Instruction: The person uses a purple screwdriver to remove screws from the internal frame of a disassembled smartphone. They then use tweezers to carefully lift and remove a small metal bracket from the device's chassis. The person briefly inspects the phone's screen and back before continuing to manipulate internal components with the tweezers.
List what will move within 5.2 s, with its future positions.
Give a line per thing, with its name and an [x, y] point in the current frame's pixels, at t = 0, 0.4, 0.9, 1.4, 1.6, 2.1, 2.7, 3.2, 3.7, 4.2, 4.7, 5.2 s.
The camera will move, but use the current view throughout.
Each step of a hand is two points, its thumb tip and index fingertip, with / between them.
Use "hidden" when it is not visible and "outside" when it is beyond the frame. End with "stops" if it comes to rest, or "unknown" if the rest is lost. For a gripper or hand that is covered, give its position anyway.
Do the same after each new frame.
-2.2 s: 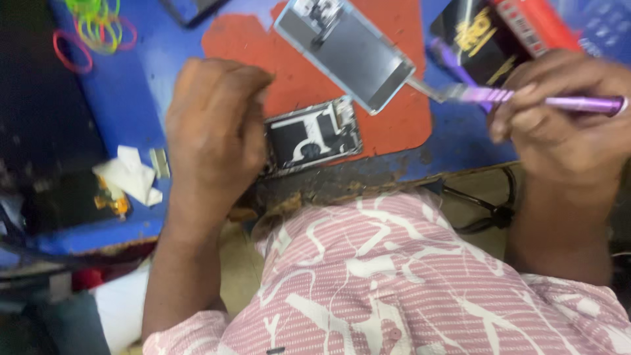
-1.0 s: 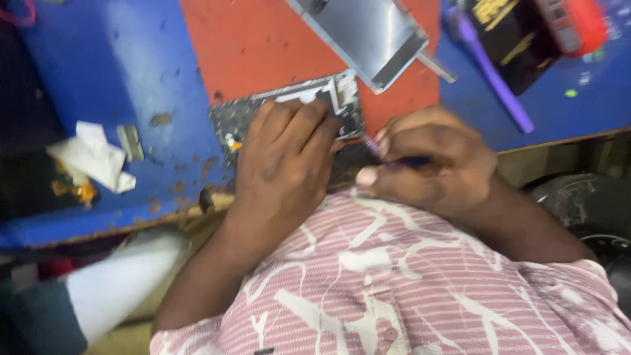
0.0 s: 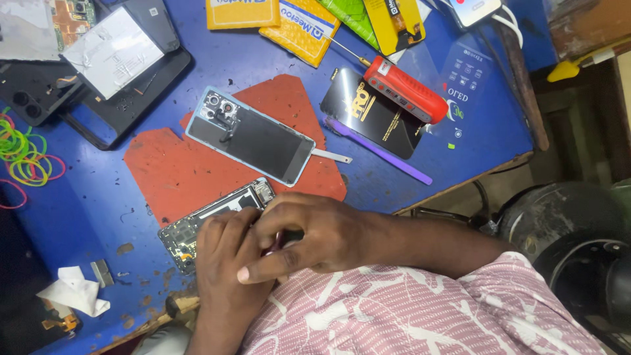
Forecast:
purple screwdriver: [280, 240] [280, 245] [285, 225] [278, 224] [293, 196] [286, 199] [275, 215] [278, 207] [274, 208] [276, 202] [281, 199] [271, 225]
opened smartphone chassis: [222, 225] [221, 226] [213, 224] [201, 228] [200, 234] [200, 234] [200, 234] [200, 234] [216, 224] stops
left hand: [276, 239]/[265, 219] [275, 240]/[265, 215] [269, 234]/[266, 210] [275, 227]/[267, 213] [227, 210]/[225, 206] [191, 187]/[190, 184] [181, 189]/[177, 183] [184, 218]/[186, 207] [246, 222]/[249, 210] [250, 214]/[251, 204] [200, 200]/[203, 188] [177, 183]/[173, 180]
right hand: [274, 262]/[252, 277] [276, 257]/[248, 272] [278, 251]/[257, 243] [299, 210]/[273, 216] [299, 180]/[279, 179] [288, 183]/[269, 185] [271, 222]/[258, 234] [295, 205]/[266, 218] [280, 195]/[254, 207] [292, 192]/[263, 199] [285, 183]/[259, 184] [263, 245]/[242, 248]

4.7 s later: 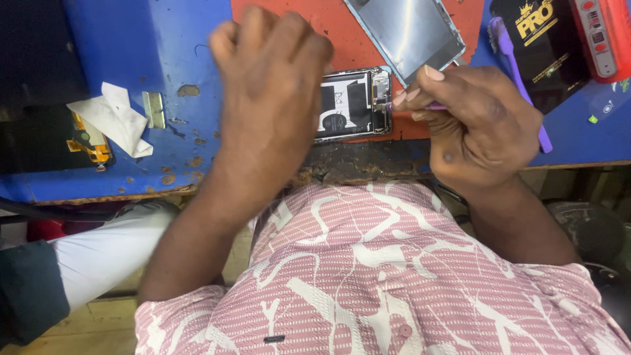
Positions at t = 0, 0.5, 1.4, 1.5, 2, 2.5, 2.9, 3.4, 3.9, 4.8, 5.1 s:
purple screwdriver: [426, 106] [397, 133] [403, 106] [400, 106] [411, 107] [434, 88] [431, 92] [410, 104] [415, 87] [417, 91] [450, 90]
left hand: [310, 68]/[325, 52] [294, 30]/[295, 23] [352, 107]/[360, 98] [349, 104]/[360, 96] [358, 106]/[363, 98] [295, 48]/[304, 42] [290, 33]/[297, 25] [361, 97]/[360, 92] [363, 104]/[366, 91] [359, 100]/[365, 89] [367, 90]/[365, 84]
right hand: [426, 91]/[430, 71] [363, 154]/[360, 145] [397, 111]/[396, 89] [411, 106]/[395, 103] [423, 105]/[409, 91] [427, 76]/[438, 53] [429, 75]/[436, 59] [410, 95]/[396, 110] [427, 91]/[411, 89] [440, 85]/[422, 76] [440, 81]/[463, 58]

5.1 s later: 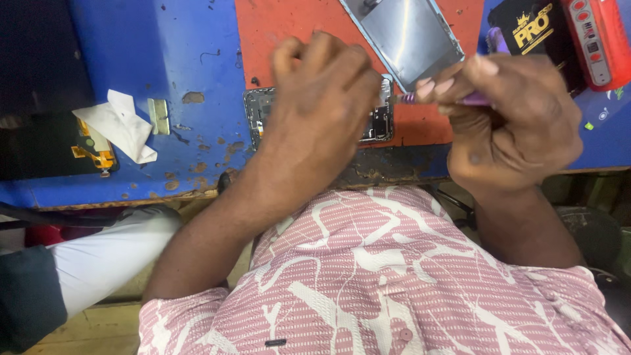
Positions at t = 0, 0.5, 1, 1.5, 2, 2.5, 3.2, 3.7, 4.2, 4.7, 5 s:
purple screwdriver: [454, 99] [434, 76] [411, 79] [404, 81] [407, 81] [411, 80] [435, 96] [412, 99] [422, 97] [449, 73] [440, 73]
left hand: [371, 97]/[369, 92] [356, 102]/[362, 89] [354, 105]/[364, 93] [362, 111]/[364, 99] [357, 105]/[363, 93] [359, 104]/[364, 93] [315, 60]/[326, 49] [362, 96]/[372, 84] [367, 97]/[379, 88] [311, 59]/[324, 48] [352, 97]/[364, 86]
right hand: [443, 90]/[467, 68] [423, 61]/[437, 48] [396, 96]/[389, 87] [418, 75]/[396, 76] [428, 73]/[400, 68] [425, 66]/[403, 57] [426, 85]/[443, 58] [419, 96]/[407, 93] [427, 84]/[429, 73] [436, 66]/[463, 37] [428, 65]/[448, 44]

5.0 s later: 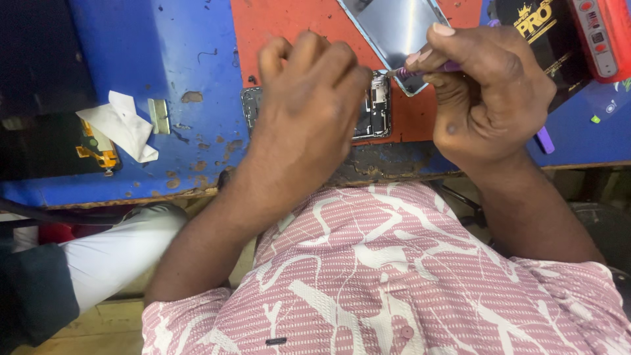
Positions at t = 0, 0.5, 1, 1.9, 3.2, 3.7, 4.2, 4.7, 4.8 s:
purple screwdriver: [434, 68] [396, 120] [416, 74] [415, 75] [424, 95] [414, 107] [427, 108] [420, 109] [418, 111]
left hand: [346, 94]/[358, 82] [357, 120]/[367, 100] [359, 110]/[368, 97] [355, 116]/[369, 99] [357, 113]/[379, 84] [359, 118]/[380, 87] [355, 113]/[377, 83] stops
right hand: [423, 60]/[441, 38] [375, 119]/[361, 131] [418, 60]/[405, 60] [419, 69]/[409, 61] [432, 100]/[439, 130] [405, 133]/[422, 149] [430, 116]/[427, 115] [417, 121]/[407, 107] [416, 124]/[409, 111]

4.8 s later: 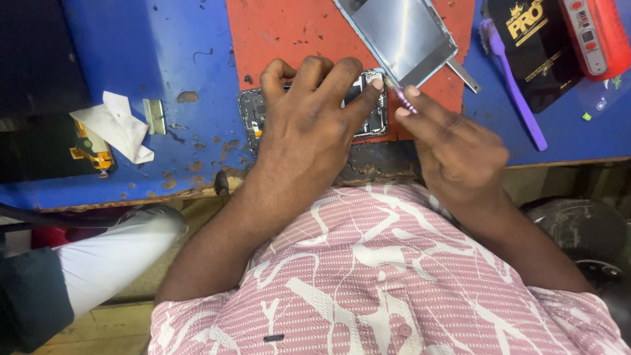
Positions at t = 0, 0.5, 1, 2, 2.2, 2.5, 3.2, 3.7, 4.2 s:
purple screwdriver: [415, 111] [474, 90] [434, 115] [436, 125] [435, 129] [437, 138] [462, 120] [476, 83] [468, 79]
opened smartphone chassis: [313, 111] [313, 111] [317, 111] [317, 109] [318, 108] [317, 107] [320, 107] [321, 106] [329, 110]
left hand: [352, 115]/[373, 86] [366, 117]/[369, 85] [373, 144]/[367, 72] [374, 145]/[370, 73] [376, 145]/[370, 72] [375, 145]/[370, 70] [375, 143]/[371, 67] [372, 148]/[373, 58] [374, 150]/[384, 80]
right hand: [414, 124]/[406, 111] [461, 85]/[531, 73] [435, 117]/[400, 89] [435, 131]/[393, 101] [433, 136]/[392, 106] [434, 146]/[393, 112] [453, 116]/[426, 116] [463, 85]/[484, 76] [452, 80]/[491, 61]

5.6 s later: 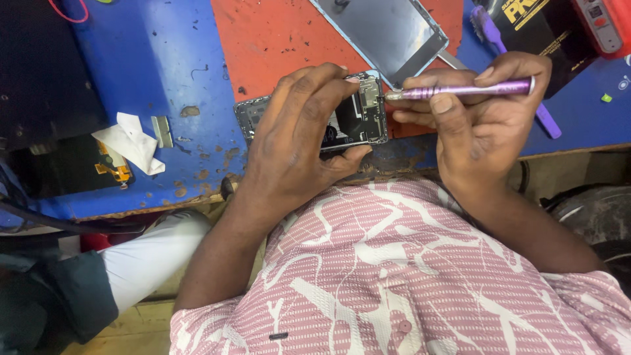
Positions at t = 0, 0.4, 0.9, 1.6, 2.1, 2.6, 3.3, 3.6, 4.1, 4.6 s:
purple screwdriver: [461, 91] [470, 91] [464, 82] [457, 107] [405, 136] [438, 129] [435, 115] [490, 64] [390, 90] hidden
left hand: [367, 154]/[352, 84] [366, 156]/[355, 85] [368, 153]/[356, 86] [364, 156]/[362, 94] [361, 156]/[360, 98] stops
right hand: [444, 89]/[485, 80] [448, 89]/[492, 85] [446, 82]/[485, 71] [431, 99]/[454, 89] [393, 138]/[398, 128] [418, 126]/[441, 125] [415, 110]/[435, 105] [445, 65]/[437, 56] [388, 94]/[383, 73] [454, 35]/[474, 22]

